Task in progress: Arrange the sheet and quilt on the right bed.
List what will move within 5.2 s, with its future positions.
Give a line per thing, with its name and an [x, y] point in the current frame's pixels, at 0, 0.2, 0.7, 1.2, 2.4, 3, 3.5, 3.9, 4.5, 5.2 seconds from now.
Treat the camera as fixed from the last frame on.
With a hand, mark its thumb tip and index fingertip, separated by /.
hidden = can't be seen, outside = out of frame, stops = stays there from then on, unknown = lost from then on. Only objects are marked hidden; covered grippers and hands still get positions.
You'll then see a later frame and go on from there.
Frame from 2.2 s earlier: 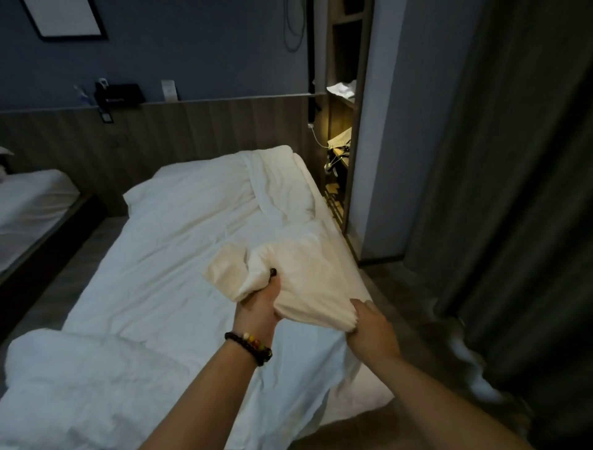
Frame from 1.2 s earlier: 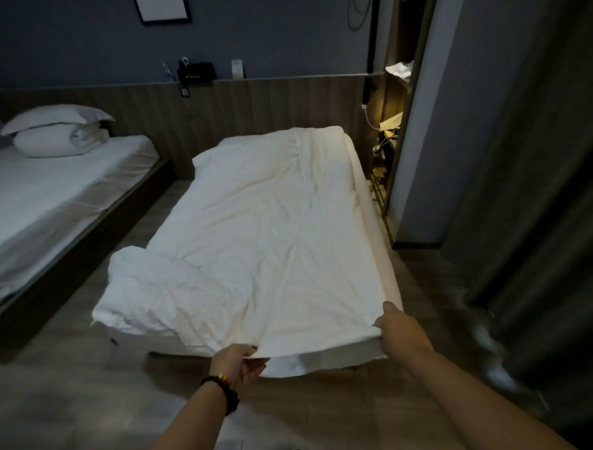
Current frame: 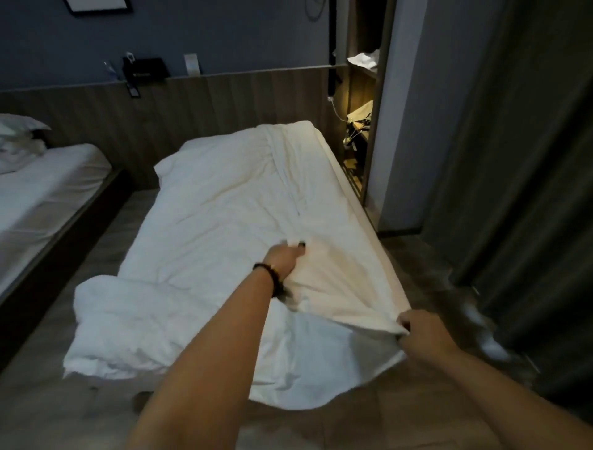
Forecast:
white quilt: [246, 232] [243, 239] [255, 236] [253, 238] [210, 203] [171, 205] [167, 227] [173, 236] [148, 249] [247, 227]
left hand: [303, 244]/[288, 244] [236, 233]/[231, 234] [287, 342]/[271, 348] [227, 374]/[215, 371] [129, 342]/[130, 345] [82, 338]/[78, 360] [74, 320]/[80, 350] unknown
right hand: [401, 338]/[400, 340] [361, 315]/[359, 317] [409, 368]/[411, 369] [357, 402]/[344, 377] [207, 311]/[206, 313] [128, 306]/[128, 308] [103, 353]/[105, 355] [108, 360]/[109, 361] [72, 404]/[93, 375] [144, 387]/[173, 361]

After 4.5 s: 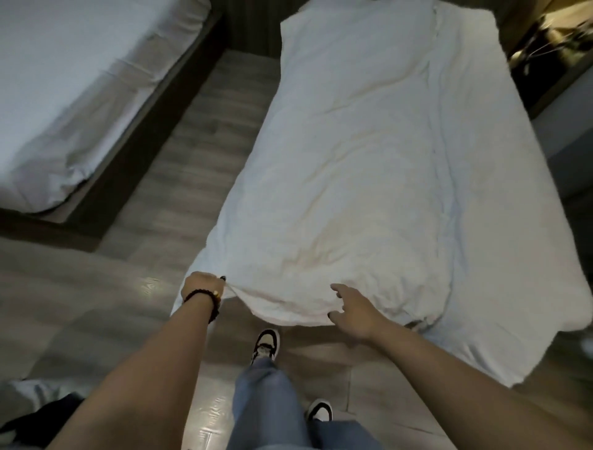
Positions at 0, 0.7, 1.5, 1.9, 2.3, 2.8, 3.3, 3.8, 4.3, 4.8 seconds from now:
white quilt: [389, 153] [392, 142] [392, 142] [408, 151] [413, 142] [394, 141] [378, 127] stops
left hand: [213, 271]/[211, 279] [338, 259]/[337, 261] [445, 265]/[441, 263] [472, 227]/[462, 234] [481, 226]/[467, 230] [414, 220]/[407, 223] [461, 214]/[456, 206] outside/[580, 169] outside outside
right hand: [329, 312]/[330, 283] [417, 325]/[426, 301] [487, 290]/[489, 274] [465, 285]/[474, 275] [490, 284]/[482, 265] [441, 265]/[435, 256] [484, 252]/[480, 237] outside outside outside

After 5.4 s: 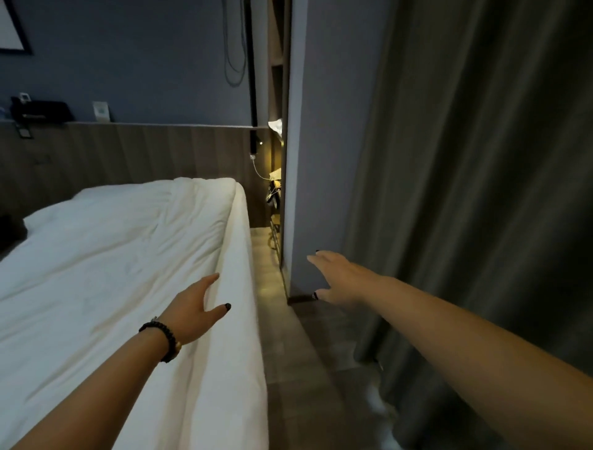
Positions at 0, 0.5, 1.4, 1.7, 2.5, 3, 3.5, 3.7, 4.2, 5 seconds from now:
white quilt: [97, 297] [97, 297] [97, 297] [97, 297] [97, 297] [97, 297] [153, 186] [152, 192] [164, 193] [171, 188]
left hand: [229, 302]/[217, 271] [254, 241]/[239, 225] [251, 187]/[238, 183] [233, 181]/[219, 179] [197, 179]/[178, 180] [184, 192]/[173, 196] [169, 186]/[157, 188] [168, 185]/[152, 188] [201, 193]/[187, 191] [196, 185]/[188, 181]
right hand: [315, 290]/[307, 251] [297, 230]/[285, 199] [271, 183]/[264, 173] [250, 176]/[241, 169] [214, 168]/[209, 166] [190, 176]/[185, 177] [179, 173]/[173, 173] [173, 172]/[165, 166] [218, 181]/[231, 188] [219, 180]/[226, 179]

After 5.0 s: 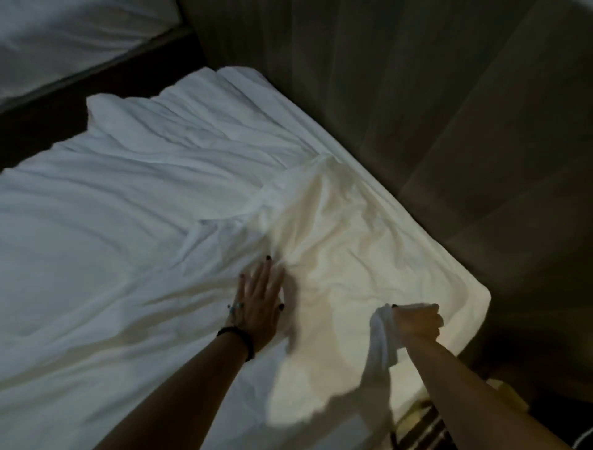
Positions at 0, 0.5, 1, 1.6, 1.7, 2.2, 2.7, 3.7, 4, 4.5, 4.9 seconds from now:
white quilt: [153, 297] outside stops
left hand: [280, 299]/[274, 263] [235, 276]/[222, 255] outside/[51, 414] outside outside unknown
right hand: [395, 307]/[429, 311] [268, 338]/[291, 309] outside/[185, 444] outside outside outside unknown

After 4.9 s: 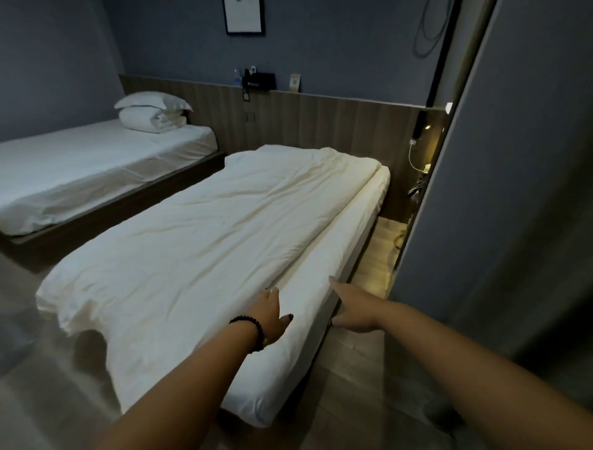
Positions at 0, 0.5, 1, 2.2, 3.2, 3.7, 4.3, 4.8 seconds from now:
white quilt: [232, 223] [232, 223] [232, 223] [232, 223] [232, 223] [144, 209] [81, 170] [45, 163]
left hand: [291, 311]/[275, 286] [119, 313]/[116, 290] [89, 282]/[85, 270] [22, 238]/[23, 237] [52, 282]/[47, 290] [49, 268]/[48, 282] [12, 215]/[19, 216] outside/[3, 208]
right hand: [328, 319]/[332, 270] [156, 310]/[174, 269] [125, 277]/[142, 252] [43, 234]/[60, 225] [70, 247]/[91, 235] [65, 251]/[83, 241] [14, 221]/[27, 221] outside

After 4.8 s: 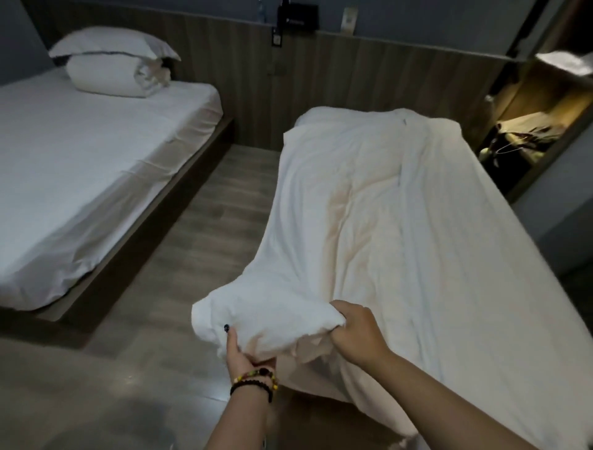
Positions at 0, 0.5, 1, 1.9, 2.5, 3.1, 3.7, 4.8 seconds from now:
white quilt: [394, 223] [385, 229] [342, 220] [472, 261] [488, 247] outside outside [554, 272]
left hand: [235, 317]/[249, 311] [255, 297]/[244, 283] [242, 335]/[233, 317] [433, 449]/[445, 396] [443, 408]/[405, 369] outside outside [470, 426]/[439, 388]
right hand: [335, 327]/[329, 331] [305, 317]/[308, 309] [257, 294]/[256, 290] [455, 358]/[484, 382] [559, 323]/[579, 335] outside outside [501, 418]/[481, 377]

